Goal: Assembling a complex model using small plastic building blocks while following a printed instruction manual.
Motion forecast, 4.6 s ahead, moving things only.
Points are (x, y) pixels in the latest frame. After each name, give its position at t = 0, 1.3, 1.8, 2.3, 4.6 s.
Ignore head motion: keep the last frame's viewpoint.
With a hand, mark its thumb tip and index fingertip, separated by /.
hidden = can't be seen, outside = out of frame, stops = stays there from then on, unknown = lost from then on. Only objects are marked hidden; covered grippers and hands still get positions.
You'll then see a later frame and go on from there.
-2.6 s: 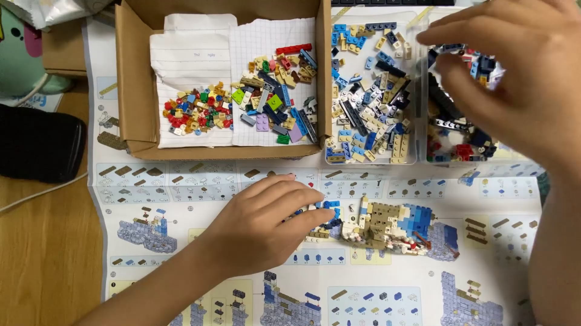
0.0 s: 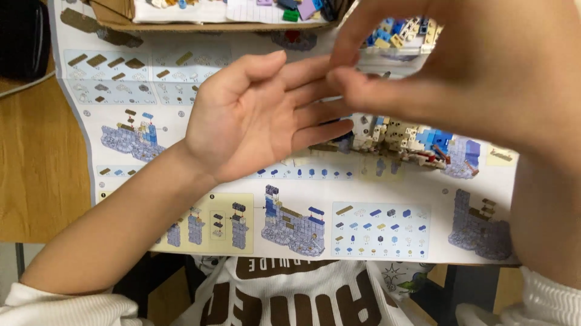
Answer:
left hand: (282, 59)/(352, 59) (334, 106)/(356, 71) (315, 120)/(362, 103) (346, 142)/(379, 120) (347, 147)/(374, 78)

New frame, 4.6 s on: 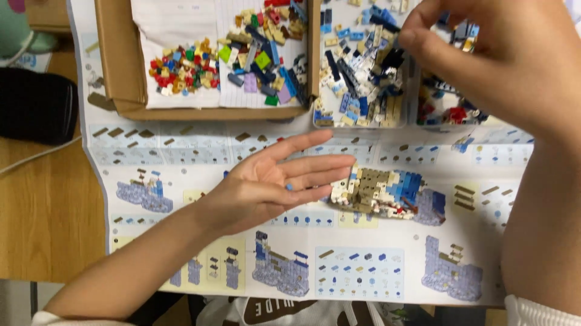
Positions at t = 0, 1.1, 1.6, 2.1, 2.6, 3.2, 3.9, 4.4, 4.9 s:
tiny light blue block: (290, 187) (281, 174) hidden hidden hidden hidden hidden hidden hidden
left hand: (306, 198)/(332, 136) (297, 179)/(330, 145) (296, 173)/(329, 147) (289, 184)/(325, 176) (307, 197)/(332, 177) (295, 193)/(326, 178) (293, 160)/(316, 129) (291, 186)/(322, 128) (297, 177)/(327, 155)
right hand: (411, 29)/(417, 39) (406, 72)/(397, 63) (397, 57)/(391, 51) (393, 52)/(391, 46) (464, 22)/(441, 19) (451, 104)/(432, 108) unknown

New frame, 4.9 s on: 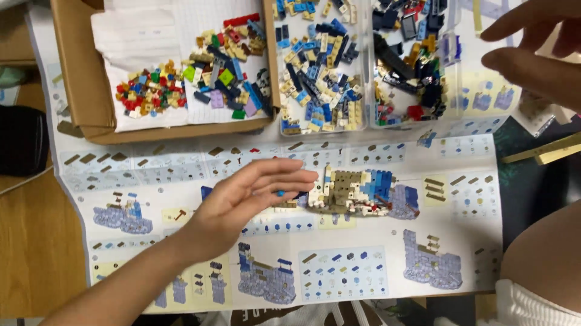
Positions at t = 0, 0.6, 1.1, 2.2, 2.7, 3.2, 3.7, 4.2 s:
tiny tan block: hidden hidden hidden hidden hidden hidden (334, 184) (330, 198)
left hand: (275, 191)/(302, 166) (273, 200)/(311, 191) (288, 204)/(316, 191) (286, 204)/(314, 201) (273, 190)/(307, 188) (268, 219)/(292, 177) (259, 220)/(296, 160) (255, 223)/(299, 166)
right hand: (491, 62)/(492, 38) (390, 60)/(385, 54) (359, 83)/(350, 75) (306, 35)/(313, 25) unknown

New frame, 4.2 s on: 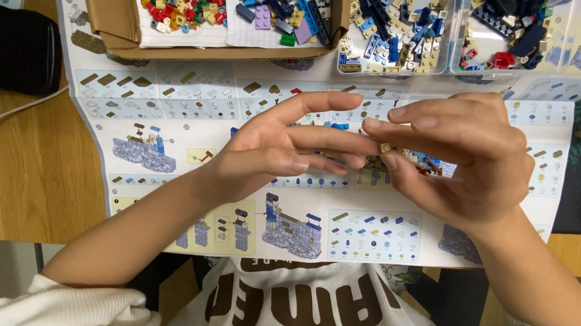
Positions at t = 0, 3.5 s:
left hand: (304, 164)/(354, 106) (105, 48)/(82, 8)
right hand: (389, 151)/(418, 122) (436, 148)/(400, 115)

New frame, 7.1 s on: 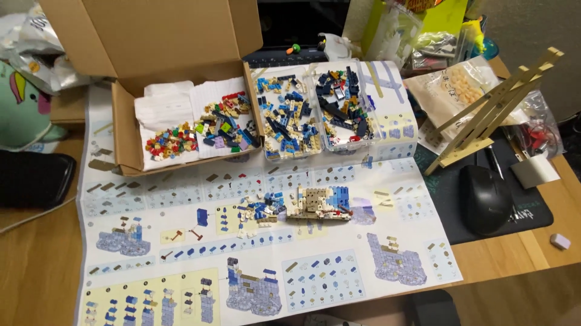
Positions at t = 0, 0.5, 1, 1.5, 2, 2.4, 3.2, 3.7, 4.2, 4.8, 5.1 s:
partly built block model: (320, 204) (320, 204) (320, 204) (320, 204) (320, 204) (320, 204) (320, 204) (327, 220) (384, 210) stops
clear plastic bag of parts: (392, 36) (392, 36) (392, 36) (387, 37) (411, 1) (403, 52) (328, 167) (305, 176) (296, 185) (285, 237) (293, 244)

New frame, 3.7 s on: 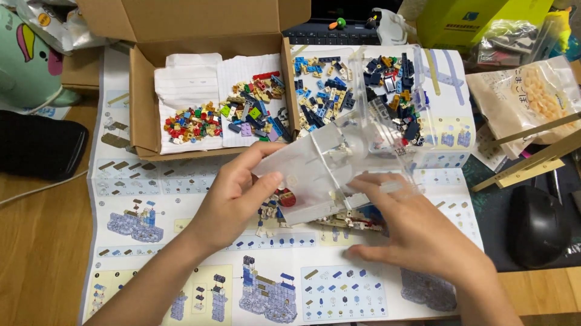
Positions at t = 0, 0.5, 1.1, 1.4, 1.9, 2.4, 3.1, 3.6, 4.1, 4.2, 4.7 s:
partly built block model: (350, 218) (414, 215) stops
clear plastic bag of parts: (331, 168) (321, 176) (300, 229) (307, 236) (297, 254) (293, 256) (270, 251) (261, 252) (260, 252) (260, 252) (252, 251)
left hand: (281, 173)/(295, 154) (273, 174)/(290, 146) (250, 231)/(262, 197) (307, 309)/(278, 205) (305, 291)/(300, 229) (287, 286)/(298, 226) (264, 283)/(259, 239) (251, 273)/(255, 241) (255, 276)/(262, 238) (255, 278)/(261, 238) (245, 274)/(255, 232)
right hand: (348, 256)/(349, 184) (423, 238)/(432, 191) (350, 233)/(347, 236) (347, 240)/(356, 254) (330, 269)/(332, 240) (308, 269)/(288, 266) (341, 253)/(331, 249) (314, 256)/(308, 252) (310, 262)/(302, 254) (310, 261)/(302, 253) (295, 278)/(296, 257)

